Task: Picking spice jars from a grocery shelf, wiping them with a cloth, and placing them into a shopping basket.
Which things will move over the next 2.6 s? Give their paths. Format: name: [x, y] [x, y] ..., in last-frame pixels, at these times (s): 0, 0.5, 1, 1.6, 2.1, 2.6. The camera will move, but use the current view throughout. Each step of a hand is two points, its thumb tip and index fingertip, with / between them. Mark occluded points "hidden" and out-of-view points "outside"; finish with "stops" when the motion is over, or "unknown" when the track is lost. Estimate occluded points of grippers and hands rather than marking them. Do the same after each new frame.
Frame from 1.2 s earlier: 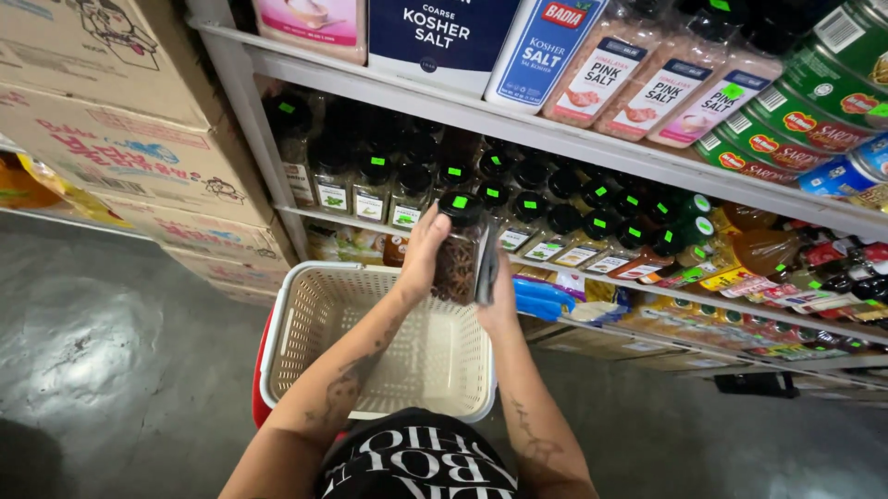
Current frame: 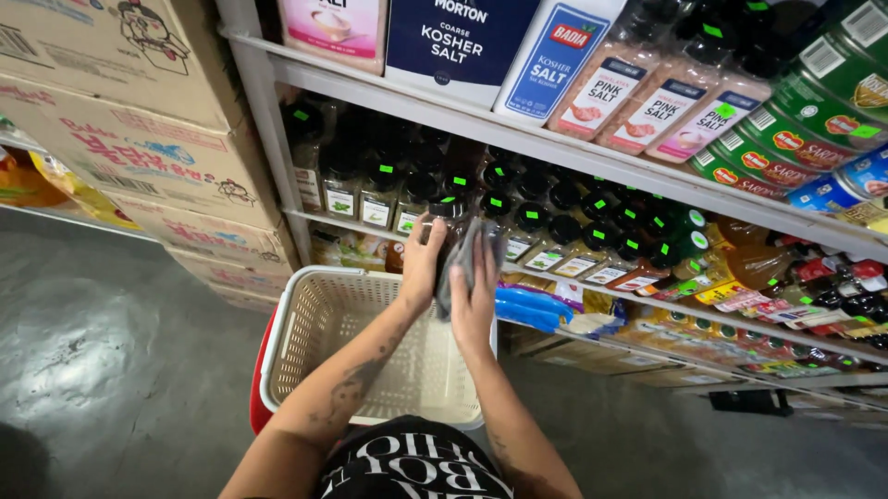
star anise jar with black lid: [450, 249] [442, 259] [455, 255] [454, 271] [466, 260] [454, 257]
left hand: [439, 223]/[434, 208] [415, 222]/[437, 228] [435, 242]/[434, 210] [474, 309]/[454, 242] [452, 238]/[447, 222] [430, 220]/[440, 229]
right hand: [457, 268]/[482, 237] [461, 263]/[477, 231] [503, 253]/[476, 235] [466, 246]/[473, 243] [500, 253]/[511, 238] [488, 261]/[488, 251]

